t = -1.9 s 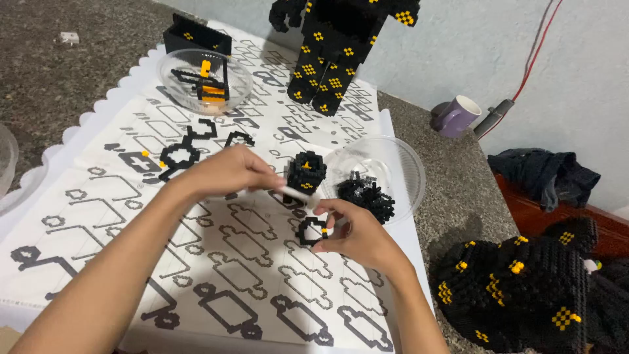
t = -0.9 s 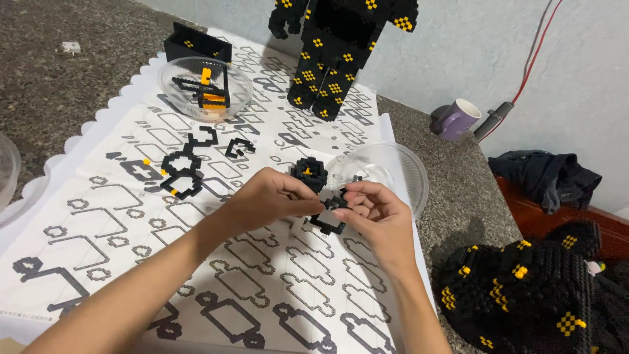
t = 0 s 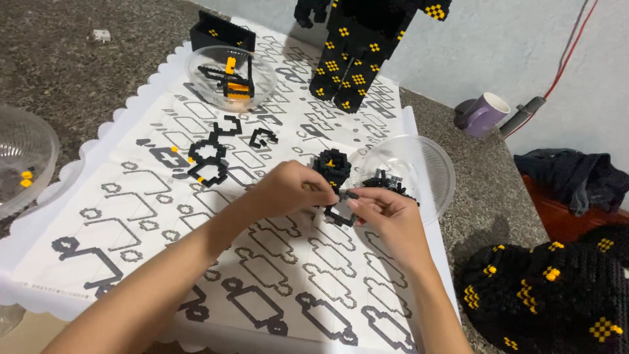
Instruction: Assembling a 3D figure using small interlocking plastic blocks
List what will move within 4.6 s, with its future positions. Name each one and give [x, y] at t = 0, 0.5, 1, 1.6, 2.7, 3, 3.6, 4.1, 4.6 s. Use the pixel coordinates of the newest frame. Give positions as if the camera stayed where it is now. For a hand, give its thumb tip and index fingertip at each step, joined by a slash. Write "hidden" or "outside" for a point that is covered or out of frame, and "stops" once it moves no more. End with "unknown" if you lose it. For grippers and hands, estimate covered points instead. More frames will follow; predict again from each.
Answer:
black block ring with yellow accent: [340, 210] [341, 213] [331, 222] stops
left hand: [334, 197]/[334, 198] [305, 223]/[306, 219] [325, 207]/[315, 209] [299, 166]/[294, 172] [186, 164]/[190, 153] [179, 159]/[197, 163] [329, 215]/[335, 218] [337, 210]/[353, 214] [333, 223]/[337, 222]
right hand: [350, 205]/[353, 191] [354, 207]/[357, 197] [336, 219]/[340, 210] [335, 217]/[337, 207] [351, 205]/[345, 197] [355, 199]/[351, 197] [403, 184]/[406, 180] [378, 191]/[384, 185] [403, 190]/[408, 179]

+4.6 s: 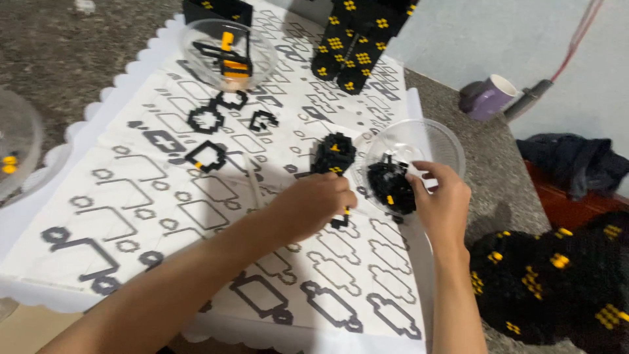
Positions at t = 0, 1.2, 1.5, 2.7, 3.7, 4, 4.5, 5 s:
left hand: [338, 211]/[341, 210] [353, 223]/[352, 218] [350, 222]/[353, 213] [352, 222]/[354, 210] [351, 224]/[347, 216] [352, 224]/[347, 216] [353, 220]/[347, 210] [356, 194]/[359, 193]
right hand: [410, 177]/[416, 165] [402, 182]/[412, 154] [413, 175]/[412, 162] [396, 173]/[394, 160] [400, 176]/[411, 164] [398, 177]/[411, 162] [403, 167]/[417, 151] [374, 178]/[379, 156]

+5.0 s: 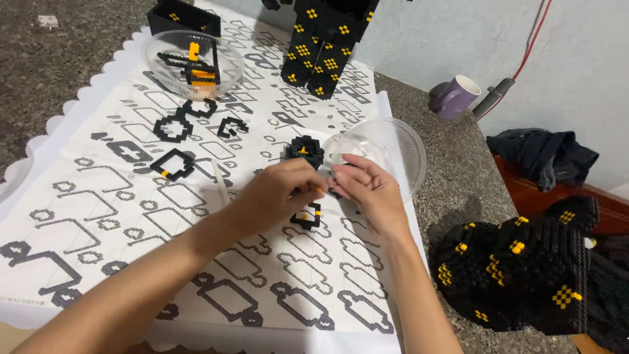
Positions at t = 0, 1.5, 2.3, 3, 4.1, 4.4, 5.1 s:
tiny yellow block: [318, 191] hidden [319, 171] [320, 176] [334, 171] [329, 172] [309, 183]
left hand: [320, 192]/[322, 192] [311, 190]/[320, 170] [313, 167]/[318, 160] [317, 173]/[320, 162] [206, 100]/[219, 91] [236, 112]/[241, 104] [306, 177]/[314, 169]
right hand: [338, 177]/[343, 156] [310, 187]/[310, 180] [326, 175]/[320, 169] [325, 177]/[320, 172] [337, 175]/[334, 166] [333, 178]/[331, 166] [313, 188]/[317, 168]

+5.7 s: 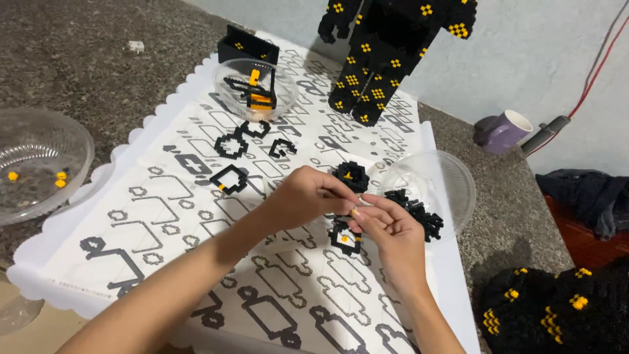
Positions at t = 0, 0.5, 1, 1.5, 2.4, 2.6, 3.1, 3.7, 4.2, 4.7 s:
white T-shaped plastic tool: [280, 228] [280, 228] [280, 228] [280, 228] [285, 247] [322, 239] [333, 245] [333, 240] [334, 241] [341, 243]
tiny yellow block: [354, 211] [352, 213] hidden hidden [329, 255] [328, 252] hidden hidden [328, 252] [329, 254]
left hand: [349, 209]/[356, 200] [348, 207]/[354, 201] [350, 217]/[355, 212] [289, 213]/[313, 223] [277, 255]/[292, 245] [313, 245]/[318, 241] [326, 246]/[324, 245] [329, 242]/[326, 238] [330, 248]/[331, 241] [335, 242]/[335, 239]
right hand: [355, 216]/[362, 195] [354, 216]/[361, 195] [352, 229]/[355, 204] [330, 262]/[327, 255] [343, 259]/[333, 245] [340, 255]/[331, 244] [341, 255]/[335, 229] [342, 260]/[334, 226] stops

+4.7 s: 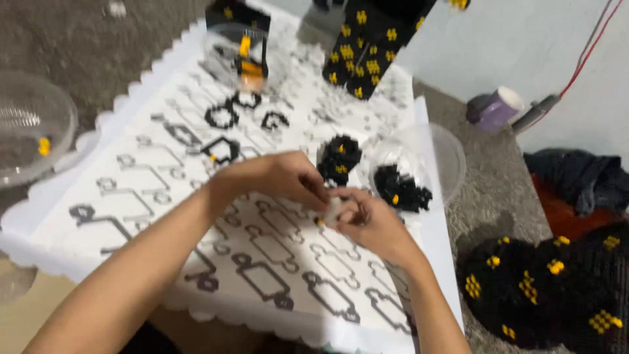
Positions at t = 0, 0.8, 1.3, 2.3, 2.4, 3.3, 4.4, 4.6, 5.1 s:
white T-shaped plastic tool: [332, 209] [323, 211] [323, 209] [300, 174] [246, 159] stops
tiny yellow block: [320, 223] hidden hidden hidden [370, 180] [356, 186] [350, 168] [353, 169] [359, 172]
tiny black block: hidden hidden hidden [367, 187] [368, 188] hidden [354, 180] stops
left hand: [326, 210]/[327, 208] [318, 213]/[321, 210] [316, 210]/[320, 206] [302, 174]/[304, 178] [335, 187]/[335, 187] [341, 208]/[332, 211] [353, 174]/[355, 168] [353, 169]/[356, 164] [348, 173]/[353, 166]
right hand: [337, 231]/[329, 194] [336, 228]/[326, 194] [332, 230]/[323, 194] [372, 194]/[367, 177] [376, 185]/[371, 175] [362, 185]/[359, 180] [356, 187]/[359, 173] [356, 188]/[361, 173] [355, 185]/[365, 172]

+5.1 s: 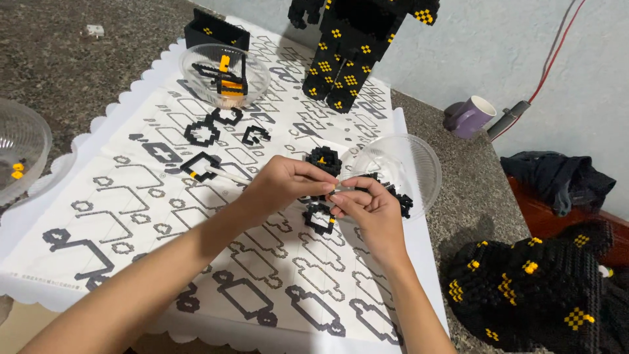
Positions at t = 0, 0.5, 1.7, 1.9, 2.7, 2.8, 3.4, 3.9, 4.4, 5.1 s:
white T-shaped plastic tool: [227, 175] [227, 175] [227, 175] [227, 175] [288, 199] [296, 204] [303, 204] [294, 215] stops
tiny yellow block: [338, 185] hidden [316, 201] [313, 206] [292, 223] stops
tiny black block: [336, 191] [338, 188] hidden hidden [297, 227] [296, 227] [295, 226] hidden hidden hidden
left hand: [327, 186]/[332, 180] [328, 188]/[333, 181] [317, 192]/[319, 191] [314, 200]/[319, 192] [277, 194]/[277, 194] [288, 202]/[288, 202] [286, 201]/[299, 203] [289, 210]/[295, 209] stops
right hand: [336, 198]/[345, 184] [333, 199]/[343, 184] [320, 209]/[329, 183] [310, 215]/[325, 183] [300, 231]/[301, 199] [299, 230]/[302, 200] [301, 231]/[306, 197] [304, 234]/[303, 196] [304, 234]/[306, 192] [305, 236]/[307, 190]

